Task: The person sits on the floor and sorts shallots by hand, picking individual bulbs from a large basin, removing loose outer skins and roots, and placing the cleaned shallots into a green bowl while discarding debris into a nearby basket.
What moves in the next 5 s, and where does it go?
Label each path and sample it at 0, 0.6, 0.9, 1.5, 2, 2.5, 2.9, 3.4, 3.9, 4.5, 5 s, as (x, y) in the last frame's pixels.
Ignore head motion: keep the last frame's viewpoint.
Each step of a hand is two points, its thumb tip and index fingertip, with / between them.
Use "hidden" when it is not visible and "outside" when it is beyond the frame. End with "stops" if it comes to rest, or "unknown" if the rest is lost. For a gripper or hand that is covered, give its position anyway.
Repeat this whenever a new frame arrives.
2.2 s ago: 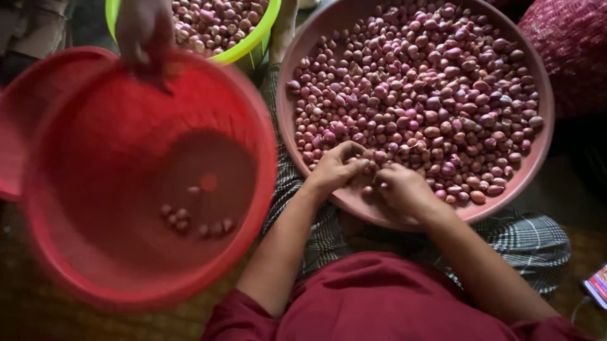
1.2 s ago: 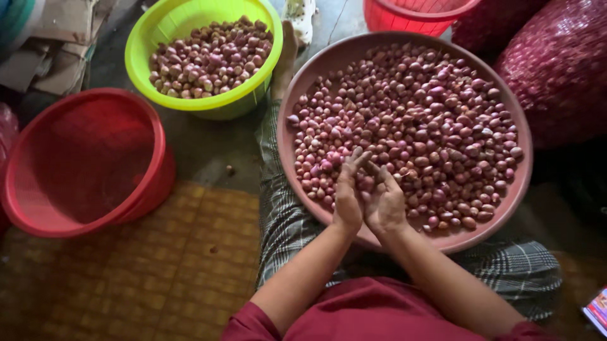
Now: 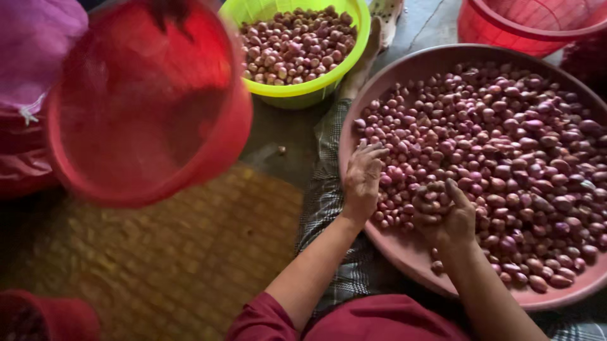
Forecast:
handful of shallots: (434, 200) (430, 208) (422, 213) (416, 213) (409, 215) (423, 212) (424, 213) (440, 211) (436, 214) hidden hidden
left hand: (378, 162)/(383, 152) (303, 139)/(301, 128) (295, 145)/(294, 137) (408, 184)/(408, 180) (408, 184)/(403, 189) (404, 184)/(410, 182) (406, 186)/(413, 180) (405, 188)/(408, 185) (401, 182)/(402, 174) (418, 198)/(414, 197) (422, 202)/(423, 197)
right hand: (450, 178)/(440, 185) (446, 189)/(433, 193) (440, 194)/(422, 199) (422, 194)/(413, 184) (408, 198)/(403, 186) (428, 194)/(418, 182) (428, 195)/(421, 184) (457, 183)/(437, 182) (439, 190)/(432, 193) (413, 201)/(409, 189) (421, 202)/(414, 193)

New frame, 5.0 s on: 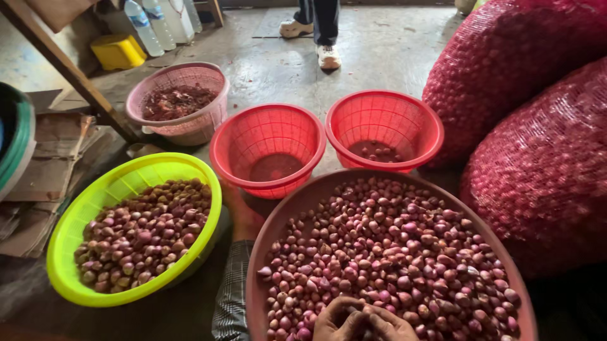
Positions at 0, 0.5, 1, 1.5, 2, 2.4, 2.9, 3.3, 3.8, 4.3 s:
handful of shallots: hidden hidden (383, 261) (311, 146) hidden hidden hidden hidden hidden (273, 167)
left hand: (364, 313)/(363, 305) (354, 307)/(355, 299) (343, 303)/(353, 299) (351, 301)/(358, 298) outside/(372, 333) (354, 340)/(356, 334) outside/(362, 337) (357, 321)/outside (346, 317)/(352, 321) (378, 322)/(382, 315)
right hand: (365, 310)/(356, 300) (404, 217)/(390, 215) (402, 241)/(373, 234) (360, 135)/(342, 134) (422, 323)/(415, 310) outside outside/(444, 332) outside/(425, 325) outside/(416, 324) (385, 327)/(383, 324)

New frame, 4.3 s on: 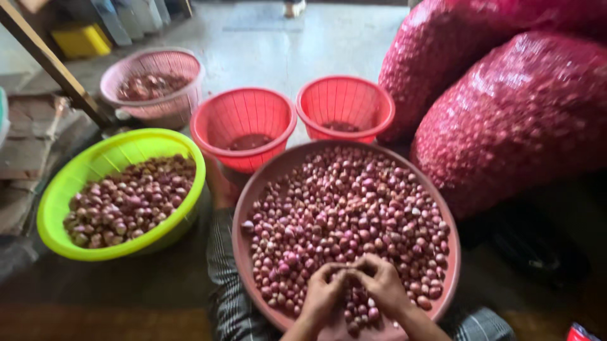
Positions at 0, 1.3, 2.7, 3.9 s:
left hand: (347, 271)/(350, 266) (348, 278)/(347, 271) (327, 272)/(327, 272) (332, 296)/(324, 287)
right hand: (353, 273)/(351, 271) (355, 271)/(354, 262) (387, 254)/(385, 242) (377, 255)/(367, 248)

